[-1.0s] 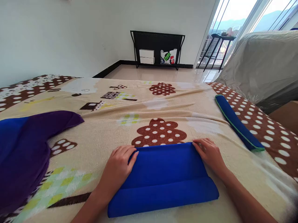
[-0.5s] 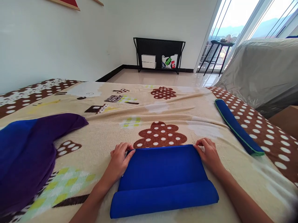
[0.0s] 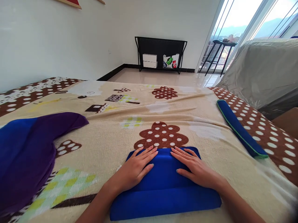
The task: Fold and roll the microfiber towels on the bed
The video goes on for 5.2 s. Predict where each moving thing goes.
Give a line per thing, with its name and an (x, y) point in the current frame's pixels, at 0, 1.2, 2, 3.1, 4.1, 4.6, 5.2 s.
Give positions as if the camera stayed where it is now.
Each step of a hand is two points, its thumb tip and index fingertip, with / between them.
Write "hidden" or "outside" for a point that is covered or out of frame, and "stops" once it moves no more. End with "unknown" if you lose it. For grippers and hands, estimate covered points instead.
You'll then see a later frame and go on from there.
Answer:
blue microfiber towel: (164, 182) (165, 182) (164, 173) (164, 172) (164, 166) (167, 165) (164, 165)
left hand: (153, 167)/(161, 153) (128, 165)/(134, 150) (125, 189)/(135, 181) (157, 192)/(164, 173) (153, 170)/(155, 157) (133, 167)/(140, 154) (120, 179)/(132, 166)
right hand: (178, 172)/(170, 154) (200, 161)/(193, 148) (202, 180)/(199, 185) (179, 190)/(173, 171) (179, 165)/(174, 155) (196, 164)/(190, 151) (202, 171)/(194, 161)

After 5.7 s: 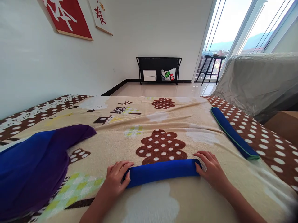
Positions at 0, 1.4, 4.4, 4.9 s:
blue microfiber towel: (163, 170) (186, 206) (223, 130) (223, 130)
left hand: (127, 171)/(135, 163) outside/(148, 208) unknown
right hand: (198, 162)/(193, 157) (235, 197)/(215, 174) (260, 183)/(258, 169) (247, 186)/(240, 173)

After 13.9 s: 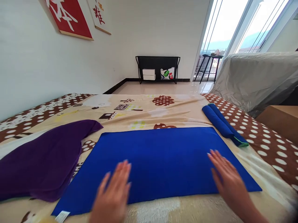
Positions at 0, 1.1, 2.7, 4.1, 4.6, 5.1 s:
blue microfiber towel: (157, 163) (157, 163) (157, 163) (160, 163) (174, 163) (187, 147)
left hand: (123, 189)/(128, 169) (113, 190)/(113, 170) unknown

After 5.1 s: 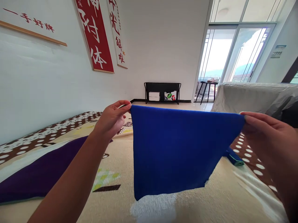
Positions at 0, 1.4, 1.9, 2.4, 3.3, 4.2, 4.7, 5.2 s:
blue microfiber towel: (177, 149) hidden hidden (168, 186) (168, 181) (168, 182) (169, 178) (169, 181)

